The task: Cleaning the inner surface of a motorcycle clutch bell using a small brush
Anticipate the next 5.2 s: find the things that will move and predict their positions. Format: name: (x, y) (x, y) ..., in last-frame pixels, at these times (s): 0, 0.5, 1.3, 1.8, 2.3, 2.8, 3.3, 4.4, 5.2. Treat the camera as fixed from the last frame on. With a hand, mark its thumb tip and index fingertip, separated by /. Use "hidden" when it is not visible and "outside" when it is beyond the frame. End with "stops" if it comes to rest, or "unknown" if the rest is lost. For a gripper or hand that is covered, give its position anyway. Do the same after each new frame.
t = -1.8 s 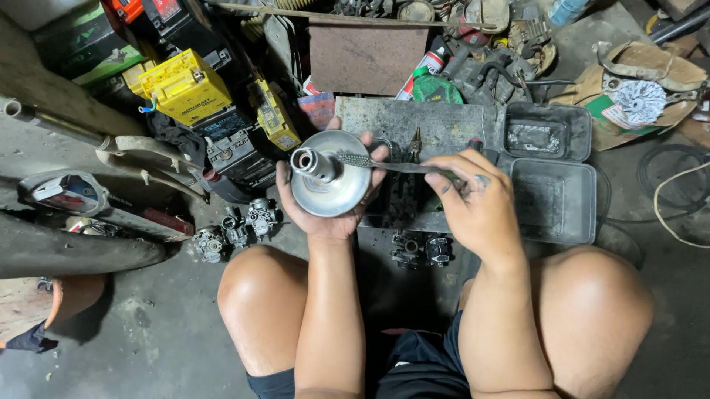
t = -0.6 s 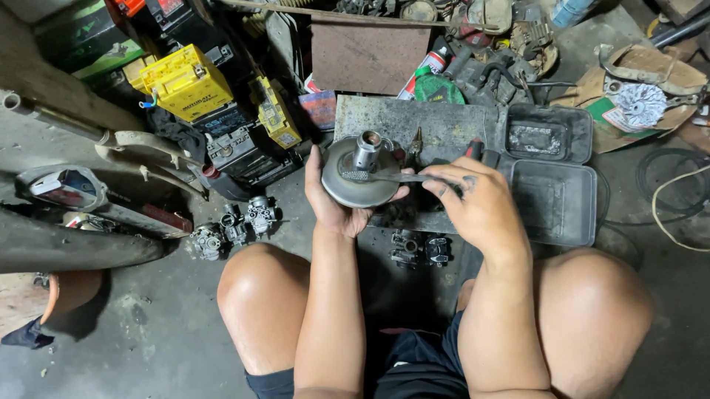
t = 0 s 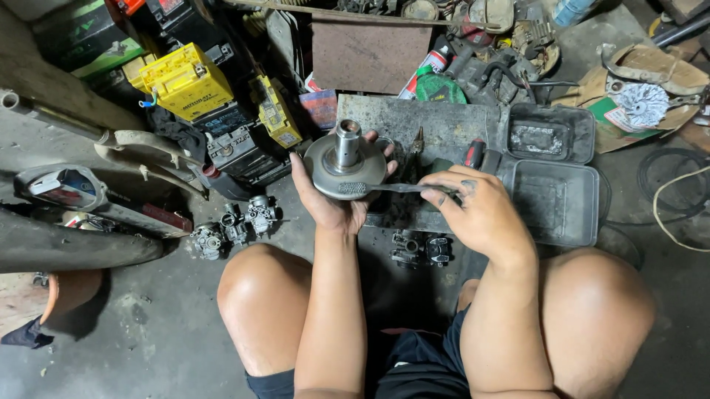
round metal clutch pulley with shaft: (345, 165) (338, 161) (337, 159) (328, 162) (312, 163) (302, 168) (300, 167) (312, 168) (393, 166)
toothbrush with green grip: (399, 187) (410, 196) (404, 192) (399, 200) (398, 202) (385, 207) (401, 194) (393, 197) (465, 139)
left hand: (289, 157)/(340, 126) (282, 158)/(317, 134) (283, 167)/(310, 134) (270, 176)/(303, 133) (251, 190)/(288, 139) (248, 200)/(274, 144) (246, 199)/(273, 146) (250, 204)/(298, 130) (417, 181)/(371, 121)
right hand: (426, 193)/(419, 183) (436, 201)/(431, 188) (429, 199)/(424, 188) (428, 201)/(419, 197) (425, 207)/(424, 201) (413, 216)/(406, 217) (427, 204)/(424, 199) (417, 207)/(409, 200) (438, 153)/(434, 196)

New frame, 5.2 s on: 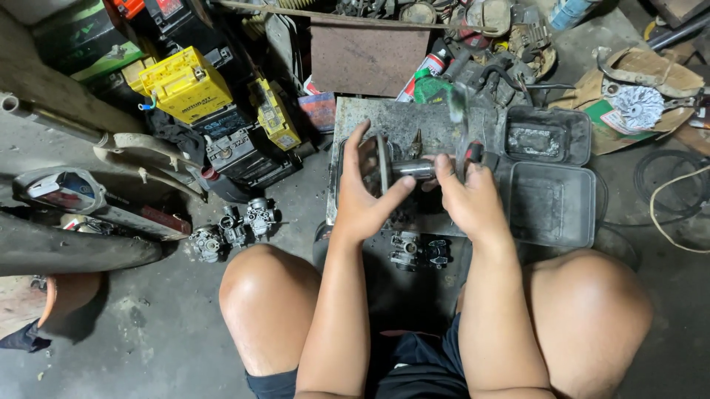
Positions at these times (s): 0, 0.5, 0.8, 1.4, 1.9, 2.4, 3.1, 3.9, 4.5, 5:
round metal clutch pulley with shaft: (389, 166) (422, 178) (432, 174) (410, 160) (369, 173) (364, 178) (364, 187) (375, 191) (377, 179) (372, 175)
toothbrush with green grip: (460, 139) (487, 145) (518, 139) (493, 139) (439, 141) (411, 191) (416, 183) (401, 189) (437, 163) (442, 166)
left hand: (413, 181)/(367, 121) (453, 221)/(419, 123) (465, 225)/(415, 128) (434, 227)/(335, 127) (396, 220)/(333, 128) (371, 224)/(341, 128) (339, 228)/(356, 133) (356, 232)/(370, 138) (390, 209)/(358, 133) (400, 202)/(349, 129)
right hand: (434, 153)/(430, 196) (459, 160)/(444, 183) (464, 176)/(463, 159) (420, 175)/(415, 165) (402, 175)/(397, 175) (429, 187)/(432, 192) (438, 182)/(439, 185) (421, 189)/(423, 186) (464, 174)/(473, 174) (471, 177)/(482, 177)

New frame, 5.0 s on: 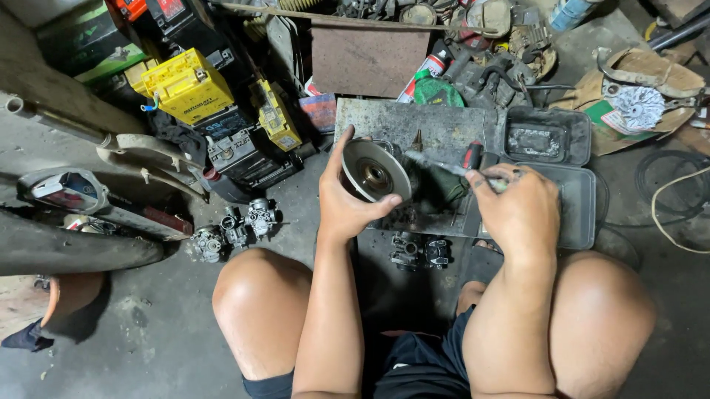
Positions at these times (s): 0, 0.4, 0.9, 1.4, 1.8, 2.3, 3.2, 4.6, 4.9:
toothbrush with green grip: (444, 166) (436, 174) (427, 160) (427, 163) (449, 168) (436, 200) (436, 202) (440, 182) (439, 192)
left hand: (402, 201)/(352, 128) (401, 200)/(340, 125) (393, 197)/(330, 127) (406, 205)/(351, 129) (406, 200)/(336, 124) (406, 209)/(328, 130) (406, 209)/(325, 128) (398, 218)/(338, 129) (396, 217)/(337, 128)
right hand: (473, 177)/(484, 177) (455, 185)/(466, 192) (446, 167)/(453, 169) (444, 168)/(452, 166) (467, 183)/(475, 185) (462, 208)/(459, 218) (463, 211)/(458, 217) (464, 187)/(464, 186) (458, 196)/(457, 197)

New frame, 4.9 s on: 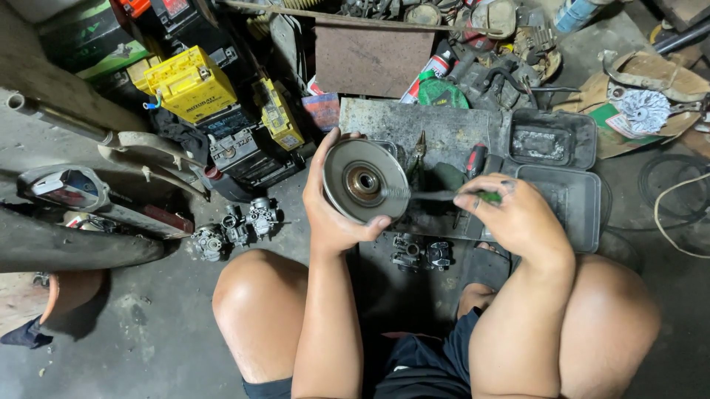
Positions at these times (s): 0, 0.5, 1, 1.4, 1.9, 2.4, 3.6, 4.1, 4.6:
round metal clutch pulley with shaft: (366, 182) (378, 184) (390, 195) (405, 215) (414, 219) (423, 186) (410, 175) (377, 170) (330, 161)
toothbrush with green grip: (440, 195) (442, 165) (438, 144) (469, 164) (439, 173) (499, 160) (469, 170) (490, 126) (404, 177)
left hand: (397, 220)/(338, 130) (403, 224)/(357, 133) (391, 238)/(382, 139) (388, 246)/(415, 163) (376, 222)/(418, 155) (363, 167)/(404, 151) (370, 188)/(384, 148) (341, 190)/(361, 133) (294, 189)/(323, 129)
right hand: (459, 199)/(459, 199) (462, 174)/(461, 180) (427, 183)/(433, 186) (406, 278)/(448, 193) (409, 273)/(438, 198) (389, 236)/(455, 176) (371, 220)/(439, 174) (480, 151)/(463, 161) (418, 186)/(416, 183)

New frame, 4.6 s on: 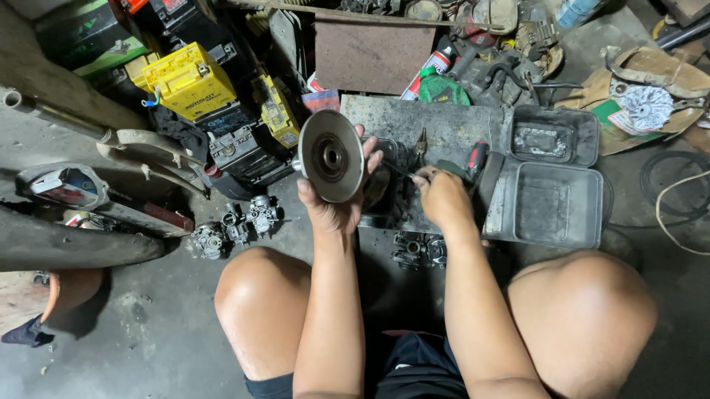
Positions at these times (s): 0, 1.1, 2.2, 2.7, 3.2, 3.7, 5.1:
round metal clutch pulley with shaft: (331, 156) (339, 161) (338, 166) (337, 166) (332, 164) (329, 166) (338, 179)
toothbrush with green grip: (405, 174) (390, 164) (381, 199) (379, 198) (411, 171) (410, 171) (393, 206)
left hand: (295, 184)/(323, 125) (286, 183)/(341, 127) (286, 188)/(342, 130) (288, 192)/(338, 130) (286, 186)/(337, 122) (282, 189)/(335, 121) (282, 197)/(340, 120)
right hand: (419, 182)/(418, 180) (411, 177)/(405, 171) (408, 196)/(399, 196) (404, 195)/(394, 195) (432, 173)/(427, 170) (433, 178)/(428, 173) (418, 202)/(409, 202)

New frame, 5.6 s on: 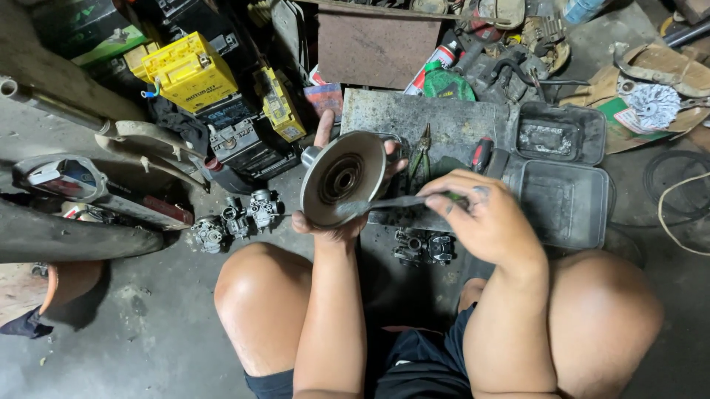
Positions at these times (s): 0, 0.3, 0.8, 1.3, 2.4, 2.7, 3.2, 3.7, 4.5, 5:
round metal clutch pulley with shaft: (343, 180) (333, 183) (333, 181) (335, 180) (347, 177) (352, 174) (346, 165) (347, 160) (329, 174) (342, 159)
toothbrush with green grip: (402, 201) (419, 201) (383, 191) (371, 215) (394, 213) (430, 197) (431, 178) (480, 182) (440, 145) hidden
left hand: (281, 194)/(344, 110) (276, 202)/(339, 114) (279, 201)/(350, 113) (282, 201)/(348, 119) (283, 197)/(342, 129) (282, 191)/(339, 127) (286, 187)/(341, 127) (284, 184)/(337, 129) (274, 178)/(367, 121) (287, 170)/(361, 119)
right hand: (429, 200)/(421, 198) (449, 206)/(442, 199) (413, 200)/(411, 186) (398, 219)/(395, 214) (421, 213)/(419, 208) (459, 199)/(455, 195) (461, 190)/(455, 182) (474, 164)/(476, 156) (461, 168)/(457, 148) (424, 183)/(419, 167)

